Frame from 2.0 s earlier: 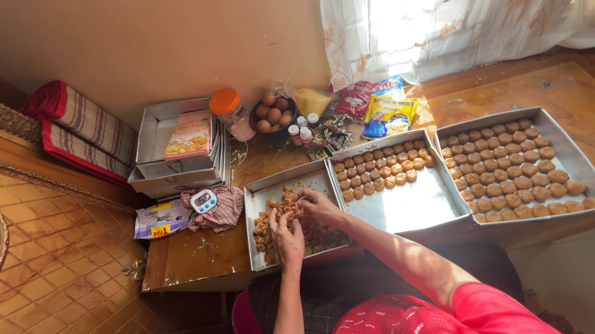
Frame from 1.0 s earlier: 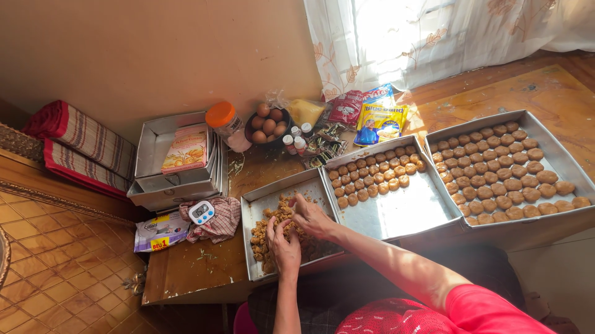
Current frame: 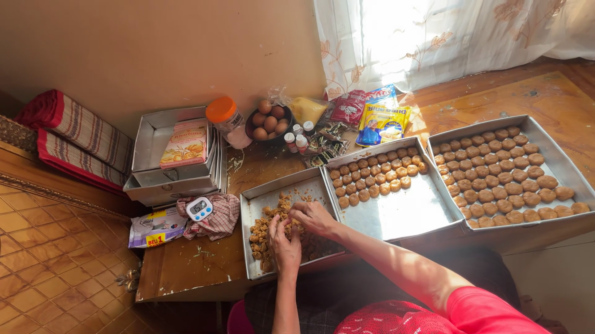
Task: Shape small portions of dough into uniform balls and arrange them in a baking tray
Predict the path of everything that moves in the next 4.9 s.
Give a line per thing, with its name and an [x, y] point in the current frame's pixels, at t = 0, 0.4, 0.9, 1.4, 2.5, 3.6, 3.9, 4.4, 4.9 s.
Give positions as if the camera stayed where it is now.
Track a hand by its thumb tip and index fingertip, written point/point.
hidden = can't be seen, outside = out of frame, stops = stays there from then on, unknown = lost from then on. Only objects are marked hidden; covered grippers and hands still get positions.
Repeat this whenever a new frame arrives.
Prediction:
left hand: [293, 227]/[291, 222] [295, 227]/[292, 221] [295, 227]/[292, 221] [305, 227]/[294, 219] [297, 227]/[288, 224] [295, 225]/[286, 216] [279, 224]/[278, 216] [288, 222]/[289, 217] [276, 222]/[290, 217]
right hand: [290, 213]/[290, 220] [293, 213]/[282, 196] [302, 210]/[289, 196] [293, 215]/[284, 195] [287, 223]/[289, 228] [292, 216]/[285, 210] [281, 225]/[278, 213] [279, 228]/[274, 225] [281, 231]/[279, 219]

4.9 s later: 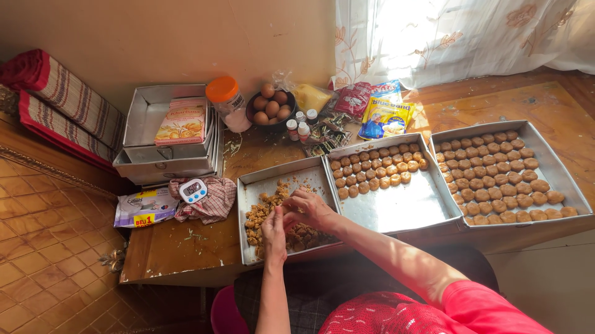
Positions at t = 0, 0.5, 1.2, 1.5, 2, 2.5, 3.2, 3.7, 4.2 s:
left hand: [279, 207]/[292, 203] [282, 206]/[291, 203] [286, 206]/[288, 203] [292, 207]/[293, 205] [275, 203]/[285, 199] [284, 205]/[286, 201] [294, 208]/[290, 202] [288, 205]/[292, 201] [279, 204]/[286, 202]
right hand: [283, 217]/[281, 204] [283, 219]/[284, 209] [283, 217]/[279, 209] [286, 218]/[285, 207] [286, 210]/[289, 194] [283, 212]/[283, 198] [286, 215]/[288, 199] [284, 220]/[289, 203] [283, 213]/[282, 198]

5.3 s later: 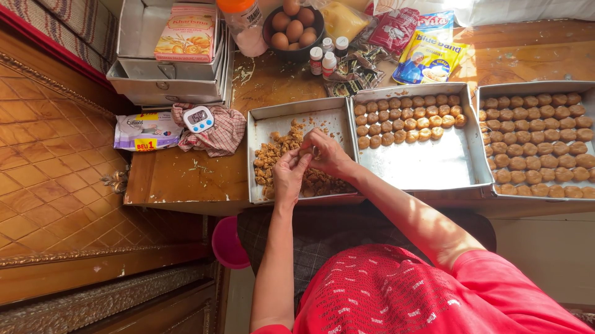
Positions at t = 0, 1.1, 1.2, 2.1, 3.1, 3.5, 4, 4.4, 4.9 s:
left hand: [311, 154]/[307, 147] [301, 148]/[308, 146] [298, 149]/[304, 146] [299, 147]/[308, 143] [298, 151]/[298, 145] [301, 153]/[295, 138] [294, 150]/[292, 145] stops

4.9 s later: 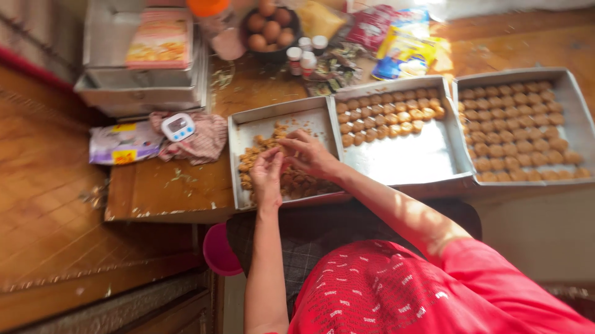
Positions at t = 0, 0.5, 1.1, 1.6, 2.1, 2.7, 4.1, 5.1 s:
small brown dough ball: [280, 148] [400, 127] [429, 130] [428, 124] [432, 127] stops
left hand: [281, 153]/[277, 148] [289, 157]/[288, 152] [291, 156]/[291, 151] [291, 156]/[292, 152] [276, 162]/[275, 154] [291, 169]/[284, 153] [288, 170]/[279, 154] [287, 169]/[278, 154]
right hand: [283, 160]/[279, 142] [390, 138]/[394, 129] [436, 137]/[444, 127] [429, 131]/[436, 127] [451, 103]/[451, 102] [306, 155]/[300, 151] [286, 143]/[283, 140] [285, 141]/[283, 138]

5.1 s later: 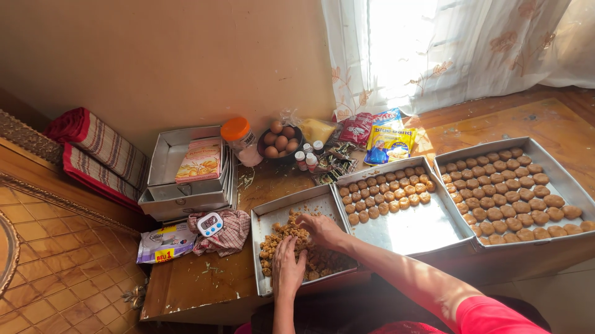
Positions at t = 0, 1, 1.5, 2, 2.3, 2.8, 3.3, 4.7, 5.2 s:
right hand: [300, 225]/[297, 222] [297, 227]/[303, 226] [298, 223]/[315, 227] [299, 220]/[304, 222] [301, 218]/[304, 225] [299, 224]/[301, 218] [299, 219]/[303, 222] [307, 214]/[303, 214] [306, 220]/[301, 214]

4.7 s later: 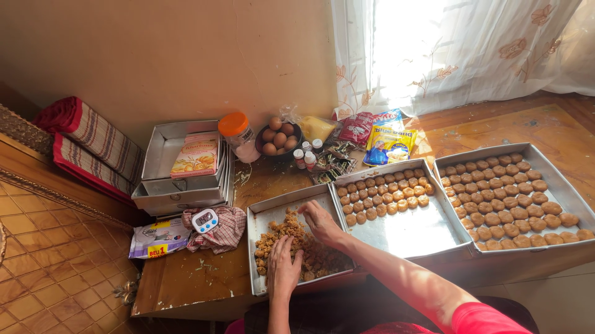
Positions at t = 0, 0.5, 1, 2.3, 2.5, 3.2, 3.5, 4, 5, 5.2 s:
left hand: [300, 251]/[292, 237] [299, 249]/[292, 236] [305, 226]/[312, 228] [313, 227]/[315, 225] [310, 225]/[315, 224] [313, 229]/[310, 223] [315, 230]/[312, 223] [313, 229]/[313, 224] [306, 227]/[310, 221] [313, 229]/[313, 223]
right hand: [304, 213]/[300, 213] [303, 218]/[298, 213] [305, 244]/[292, 210] [307, 239]/[306, 227] [307, 237]/[309, 225] [308, 239]/[311, 225] [308, 237]/[313, 229] [308, 239]/[311, 224] stops

